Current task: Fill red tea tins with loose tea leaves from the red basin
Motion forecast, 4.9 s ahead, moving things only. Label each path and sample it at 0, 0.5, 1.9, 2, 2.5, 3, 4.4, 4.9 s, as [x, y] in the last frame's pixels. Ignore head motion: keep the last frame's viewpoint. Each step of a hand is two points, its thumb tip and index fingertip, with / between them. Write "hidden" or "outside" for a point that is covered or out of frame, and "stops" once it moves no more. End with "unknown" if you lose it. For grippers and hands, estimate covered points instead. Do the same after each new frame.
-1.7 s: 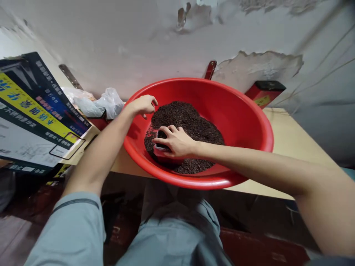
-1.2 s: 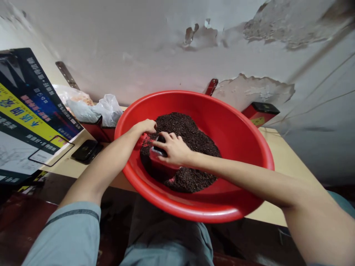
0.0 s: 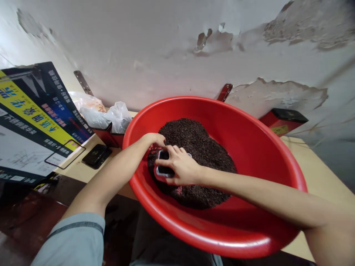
red tea tin: [169, 176] [170, 174] [170, 168] [170, 169] [168, 163] stops
clear plastic liner bag: [164, 168] [165, 165] [164, 153] [164, 155] [171, 153] stops
left hand: [162, 150]/[163, 148] [162, 150]/[164, 149] [162, 139]/[162, 138] [160, 140]/[160, 138] [161, 137]/[163, 135] [163, 140]/[163, 138] [159, 143]/[162, 141] [160, 143]/[162, 139]
right hand: [162, 174]/[155, 159] [163, 176]/[154, 159] [161, 162]/[155, 142] [162, 163]/[154, 142] [179, 134]/[186, 122] [181, 140]/[180, 131] [178, 136]/[175, 125] [185, 160]/[180, 144]

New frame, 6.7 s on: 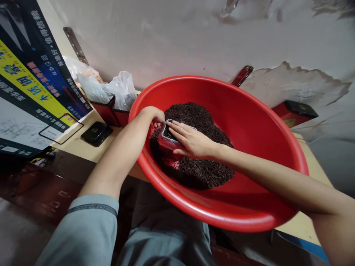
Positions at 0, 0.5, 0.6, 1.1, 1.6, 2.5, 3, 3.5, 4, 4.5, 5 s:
red tea tin: [171, 146] [173, 147] [174, 143] [175, 144] [175, 141] [174, 144] [176, 147] [179, 151] [183, 157] stops
clear plastic liner bag: [169, 136] [169, 137] [169, 130] [174, 136] [173, 137] [172, 137] [172, 136] [173, 135] [174, 134] [178, 124] [180, 125]
left hand: [164, 127]/[164, 127] [164, 128]/[165, 128] [163, 127]/[164, 128] [162, 128]/[161, 127] [162, 126]/[161, 126] [159, 126]/[156, 125] unknown
right hand: [173, 157]/[165, 132] [174, 152]/[166, 131] [175, 144]/[165, 131] [190, 116]/[190, 101] [188, 126]/[200, 117] [171, 121]/[171, 116] [161, 143]/[155, 128] [169, 144]/[167, 113] [184, 131]/[185, 133] [222, 112]/[225, 93] [198, 115]/[198, 120]

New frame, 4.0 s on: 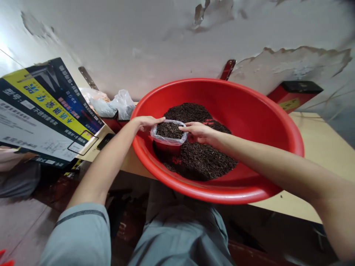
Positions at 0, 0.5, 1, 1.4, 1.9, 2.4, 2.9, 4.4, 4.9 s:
clear plastic liner bag: [169, 132] [170, 123] [171, 123] [173, 122] [171, 123] [172, 124] [164, 129] [180, 147] [172, 127]
left hand: [168, 121]/[162, 127] [144, 114]/[146, 98] [153, 113]/[151, 111] [157, 115]/[153, 115] [152, 129]/[157, 116] [169, 128]/[173, 128] [177, 149]/[169, 121] unknown
right hand: [177, 128]/[179, 130] [202, 106]/[202, 90] [181, 112]/[184, 117] [197, 118]/[193, 109] [187, 137]/[179, 123] [165, 131]/[163, 131] [165, 130]/[161, 126] [174, 139]/[155, 127] [171, 116]/[175, 117]

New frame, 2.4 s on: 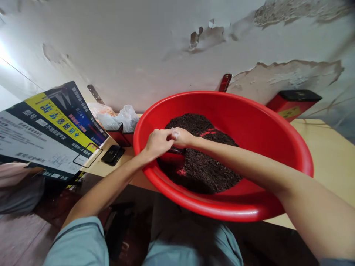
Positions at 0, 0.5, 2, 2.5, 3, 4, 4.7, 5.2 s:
red tea tin: [172, 158] [172, 158] hidden [175, 156] [184, 165] [179, 160] stops
clear plastic liner bag: [174, 137] [167, 141] [183, 159] [175, 139] [177, 153] [179, 145] [179, 151] [180, 151]
black tin lid: [113, 154] [113, 154] [113, 154] [113, 154] [113, 154] [116, 152] [110, 152] [168, 145]
left hand: [172, 141]/[176, 140] [181, 162]/[172, 133] unknown
right hand: [168, 143]/[166, 143] [167, 143]/[164, 138] [177, 152]/[158, 140] [174, 129]/[177, 129] [174, 169]/[162, 160] [174, 136]/[177, 129] [178, 145]/[168, 137] [179, 146]/[179, 140]

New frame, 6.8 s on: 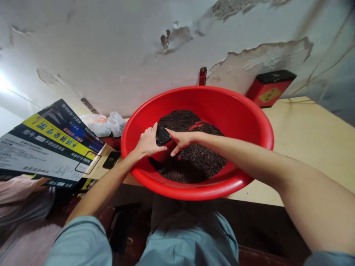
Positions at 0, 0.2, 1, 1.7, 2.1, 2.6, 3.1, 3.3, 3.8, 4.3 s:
red tea tin: [165, 149] [161, 128] [292, 50] [281, 106] [287, 95] [280, 97] stops
black tin lid: [163, 135] [151, 128] [264, 31] [302, 89] [296, 81] [284, 84] stops
red tea tin: [115, 143] [115, 143] [115, 143] [115, 143] [115, 143] [115, 143] [115, 143] [115, 143] [125, 146] [67, 148]
clear plastic liner bag: [116, 123] [116, 123] [116, 123] [116, 123] [116, 123] [116, 123] [116, 123] [116, 123] [121, 126] [43, 121]
left hand: [166, 147]/[158, 121] [163, 139]/[150, 103] [217, 104]/outside [288, 102]/[297, 82] [280, 93]/[289, 79] [274, 61]/[274, 58] [147, 93]/[154, 81] [111, 110]/[120, 98] [125, 140]/[125, 138] [73, 154]/[50, 158]
right hand: [171, 154]/[161, 129] [160, 143]/[154, 113] [245, 95]/outside [265, 107]/[317, 97] [262, 104]/[290, 99] [265, 65]/[277, 43] [144, 84]/[142, 87] unknown

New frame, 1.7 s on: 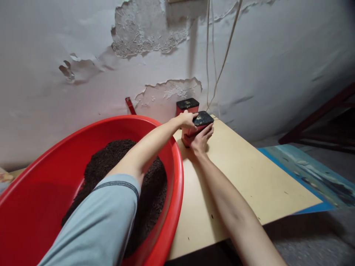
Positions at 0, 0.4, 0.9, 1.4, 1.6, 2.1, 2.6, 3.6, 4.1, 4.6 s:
red tea tin: [194, 133] [197, 122] [193, 124] stops
black tin lid: [202, 118] [199, 110] [190, 115] stops
red tea tin: outside outside outside outside outside outside hidden [59, 235] stops
clear plastic liner bag: outside outside outside outside outside [0, 196] hidden [52, 204] [58, 201] [73, 199]
left hand: [196, 130]/[198, 113] [191, 121]/[194, 109] [160, 106]/[166, 100] outside outside [5, 223]/[10, 215] unknown
right hand: [185, 134]/[212, 123] [186, 129]/[201, 123] [157, 108]/[163, 89] outside unknown

